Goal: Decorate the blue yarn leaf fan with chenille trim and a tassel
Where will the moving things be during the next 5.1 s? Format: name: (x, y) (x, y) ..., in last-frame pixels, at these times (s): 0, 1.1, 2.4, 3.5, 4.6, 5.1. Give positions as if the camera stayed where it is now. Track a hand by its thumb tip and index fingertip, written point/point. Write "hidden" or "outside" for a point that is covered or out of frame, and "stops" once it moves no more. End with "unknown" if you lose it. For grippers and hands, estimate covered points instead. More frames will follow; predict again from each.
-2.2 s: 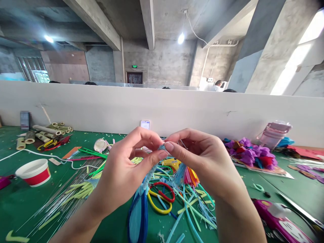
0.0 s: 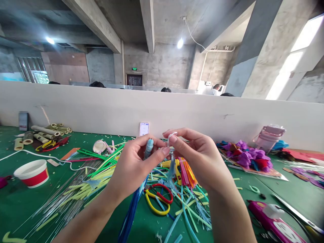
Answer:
blue yarn leaf fan: (133, 206) (134, 202) (117, 164) (116, 165) (120, 201) (119, 204)
light blue tassel with ring: (172, 167) (179, 153) (171, 183) (175, 176) (157, 171) (166, 176)
left hand: (169, 148)/(165, 153) (162, 148)/(155, 157) (162, 157)/(172, 157) (164, 154)/(162, 163) (162, 144)/(157, 159) (163, 147)/(162, 161)
right hand: (168, 137)/(165, 137) (164, 152)/(161, 148) (173, 153)/(172, 154) (174, 147)/(170, 153) (165, 148)/(163, 138) (162, 155)/(157, 146)

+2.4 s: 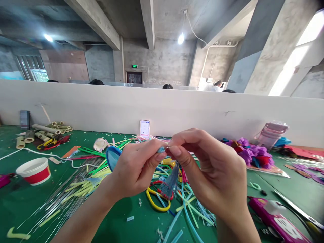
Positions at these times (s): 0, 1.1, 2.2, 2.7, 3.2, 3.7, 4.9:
blue yarn leaf fan: (116, 162) (115, 163) (119, 199) (119, 201) (112, 201) (92, 156) (103, 188)
light blue tassel with ring: (172, 181) (175, 174) (157, 169) (167, 174) (167, 174) (165, 196) (152, 207)
left hand: (162, 154)/(172, 155) (164, 151)/(162, 160) (162, 142)/(157, 156) (163, 144)/(162, 159) (158, 148)/(158, 152) (154, 165)/(147, 173) (153, 187)/(156, 186)
right hand: (173, 150)/(172, 151) (175, 145)/(171, 150) (165, 146)/(163, 135) (162, 153)/(157, 144) (166, 149)/(159, 143) (166, 175)/(162, 166) (174, 170)/(177, 169)

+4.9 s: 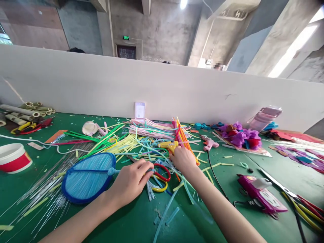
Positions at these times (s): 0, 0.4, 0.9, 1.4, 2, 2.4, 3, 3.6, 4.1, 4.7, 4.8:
blue yarn leaf fan: (94, 175) (93, 175) (90, 176) (89, 176) (89, 176) (89, 176) (92, 174) (89, 173) (84, 164) (76, 117) (101, 113)
light blue tassel with ring: (150, 191) (150, 191) (150, 191) (150, 191) (150, 191) (150, 191) (150, 187) (149, 183) (148, 181) (162, 181) (165, 186)
yellow hot glue gun: (170, 146) (171, 146) (195, 124) (192, 130) (180, 143) (183, 146) (177, 154) (179, 116) (187, 164) (194, 153) (193, 148)
left hand: (151, 171)/(154, 170) (152, 172)/(154, 171) (147, 169)/(150, 172) (146, 164)/(147, 161) (152, 154)/(149, 160) (138, 149)/(140, 149) (143, 167)/(144, 165) (141, 161)/(143, 157) (139, 168)/(144, 163) (158, 152)/(144, 158) (165, 155)/(152, 159)
right hand: (171, 153)/(175, 152) (173, 151)/(177, 151) (196, 134)/(196, 132) (184, 136)/(197, 139) (178, 150)/(184, 150) (180, 153)/(187, 154) (174, 159)/(181, 162) (173, 121)/(178, 126) (181, 168)/(189, 175) (180, 156)/(181, 161) (178, 151)/(175, 156)

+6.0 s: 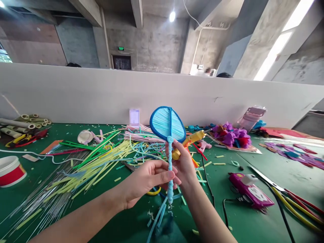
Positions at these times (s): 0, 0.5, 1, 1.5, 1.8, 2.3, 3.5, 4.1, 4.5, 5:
blue yarn leaf fan: (169, 131) (117, 83) (54, 50) (98, 67) (102, 70) (102, 70) stops
light blue tassel with ring: (169, 226) (131, 166) (136, 156) (132, 159) (131, 164) (138, 165) (136, 166) (135, 165) (131, 161) (129, 161)
yellow hot glue gun: (188, 142) (185, 145) (176, 150) (174, 155) stops
left hand: (176, 172)/(175, 176) (139, 129)/(138, 123) (130, 109)/(130, 101) (137, 114)/(139, 112) (139, 115)/(140, 113) stops
right hand: (172, 139)/(173, 141) (174, 144)/(175, 147) (159, 152)/(166, 161) (161, 158)/(167, 172) (162, 157)/(166, 170) (163, 157)/(167, 170) (163, 157)/(163, 169) stops

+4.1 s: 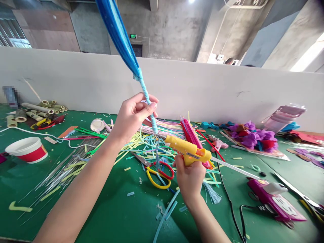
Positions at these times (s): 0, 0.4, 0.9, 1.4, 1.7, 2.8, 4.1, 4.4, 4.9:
blue yarn leaf fan: (124, 42) (124, 43) (124, 43) (124, 44) (124, 45) (147, 78) (143, 69) stops
light blue tassel with ring: (157, 162) (152, 156) (150, 156) (151, 158) (155, 158) (150, 159) (153, 159) (153, 161) (154, 162)
right hand: (178, 154)/(176, 166) (178, 154)/(176, 166) (178, 154)/(176, 166) (180, 154)/(178, 166) (179, 155)/(177, 166) (179, 153)/(179, 157) (179, 154)/(176, 159) (179, 153)/(177, 159) (179, 153)/(177, 157)

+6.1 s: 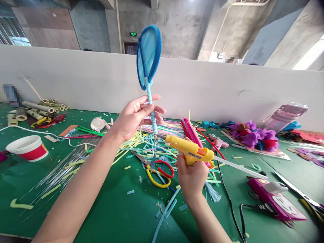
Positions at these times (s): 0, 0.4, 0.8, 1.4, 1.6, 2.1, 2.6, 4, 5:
blue yarn leaf fan: (149, 66) (149, 69) (149, 69) (151, 70) (150, 70) (138, 70) (149, 75) (142, 86) (137, 83)
light blue tassel with ring: (153, 162) (150, 157) (152, 159) (153, 162) (150, 160) (149, 164) (148, 166) (144, 159) (154, 156)
yellow hot glue gun: (190, 150) (191, 150) (190, 150) (191, 151) (192, 150) (197, 149) stops
left hand: (157, 105)/(161, 98) (157, 105)/(161, 99) (158, 105)/(162, 100) (155, 104)/(162, 99) (156, 104)/(162, 99) (159, 101)/(159, 98) (162, 104)/(160, 102) (156, 96)/(147, 105) (147, 102)/(145, 105)
right hand: (180, 152)/(179, 149) (179, 153)/(178, 150) (179, 153)/(181, 145) (179, 153)/(177, 152) (178, 152)/(178, 157) (178, 148)/(182, 158) stops

